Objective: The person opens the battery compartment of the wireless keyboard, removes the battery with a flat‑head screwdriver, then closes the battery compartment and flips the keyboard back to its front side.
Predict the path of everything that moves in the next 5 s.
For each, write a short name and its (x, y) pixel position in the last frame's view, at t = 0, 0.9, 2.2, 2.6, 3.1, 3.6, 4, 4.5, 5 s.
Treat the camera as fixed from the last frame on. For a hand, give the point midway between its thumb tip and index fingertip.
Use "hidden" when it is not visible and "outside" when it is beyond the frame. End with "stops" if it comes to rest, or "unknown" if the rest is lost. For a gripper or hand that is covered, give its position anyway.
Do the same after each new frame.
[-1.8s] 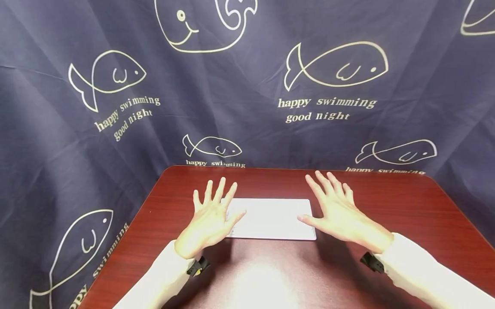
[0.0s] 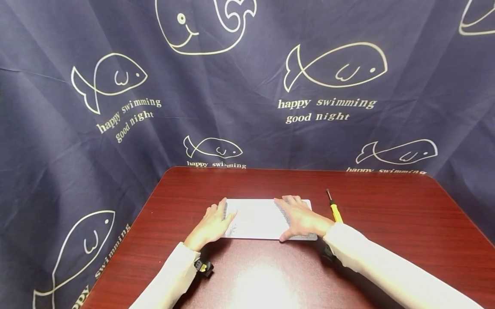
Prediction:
white wireless keyboard: (268, 219) (268, 210) (249, 197) (253, 197) (259, 196) (260, 195) (260, 196) (263, 195) (270, 195)
left hand: (235, 205) (230, 184) (234, 161) (240, 159) (252, 165) (255, 169) (256, 172) (260, 177) (269, 186)
right hand: (282, 220) (285, 215) (262, 212) (263, 210) (268, 197) (270, 186) (271, 178) (274, 171) (280, 170)

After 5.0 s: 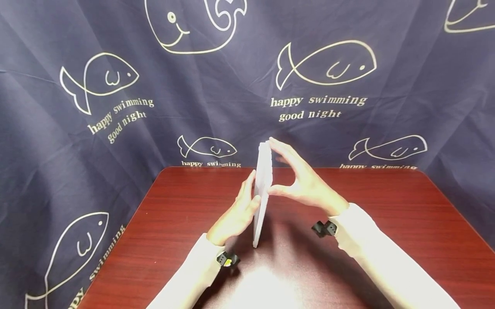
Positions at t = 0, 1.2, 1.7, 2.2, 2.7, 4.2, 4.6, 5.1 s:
white wireless keyboard: (263, 192) (286, 198) (282, 205) (277, 209) (274, 214) (272, 218) stops
left hand: (262, 183) (270, 211) (262, 218) (253, 218) (250, 218) (246, 217) stops
right hand: (273, 167) (320, 182) (326, 196) (321, 205) (315, 215) (299, 201) stops

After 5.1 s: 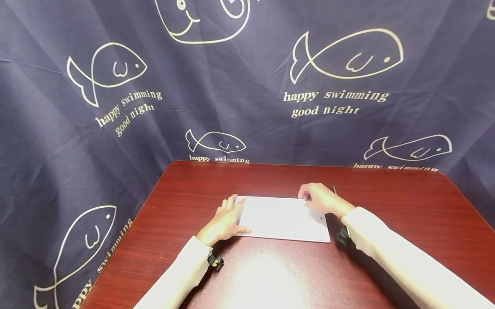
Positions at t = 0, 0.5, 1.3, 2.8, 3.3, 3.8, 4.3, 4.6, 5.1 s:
yellow-handled screwdriver: (335, 190) (335, 190) (335, 190) (335, 190) (335, 190) (335, 190) (335, 190) (335, 190) (340, 207)
right hand: (310, 201) (310, 202) (311, 203) (310, 203) (309, 201) (309, 196) (309, 191) (320, 194) (346, 212)

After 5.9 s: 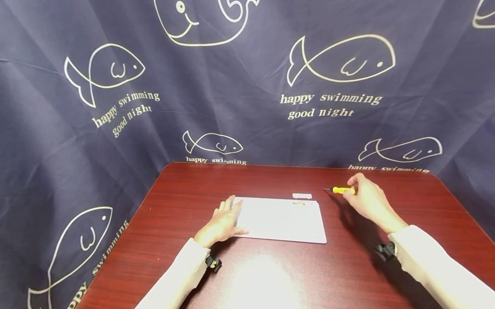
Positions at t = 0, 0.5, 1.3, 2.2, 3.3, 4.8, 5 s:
yellow-handled screwdriver: (340, 191) (324, 184) (315, 187) (328, 192) (336, 189) (337, 205) (337, 205)
right hand: (354, 188) (336, 175) (325, 178) (350, 184) (358, 182) (347, 214) (347, 213)

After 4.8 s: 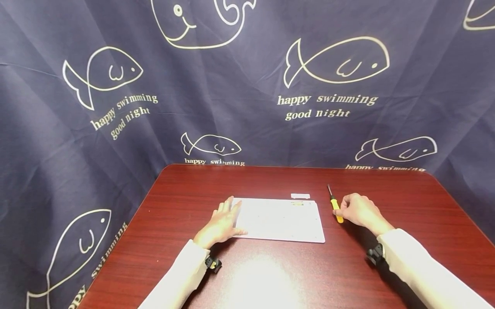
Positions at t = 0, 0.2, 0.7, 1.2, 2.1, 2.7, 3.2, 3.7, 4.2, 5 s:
small green battery: (299, 204) (299, 204) (299, 204) (299, 204) (299, 204) (299, 200) (266, 180) (237, 190) stops
right hand: (344, 214) (344, 212) (316, 216) (316, 219) stops

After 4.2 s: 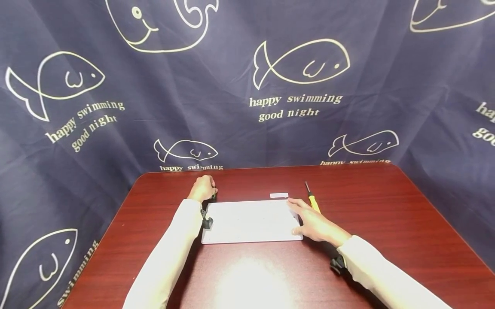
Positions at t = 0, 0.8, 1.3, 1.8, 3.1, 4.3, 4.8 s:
left hand: (219, 190) (217, 195) (217, 219) (218, 224) stops
right hand: (294, 218) (294, 218) (294, 218) (294, 218) (287, 195) (288, 200) (288, 200)

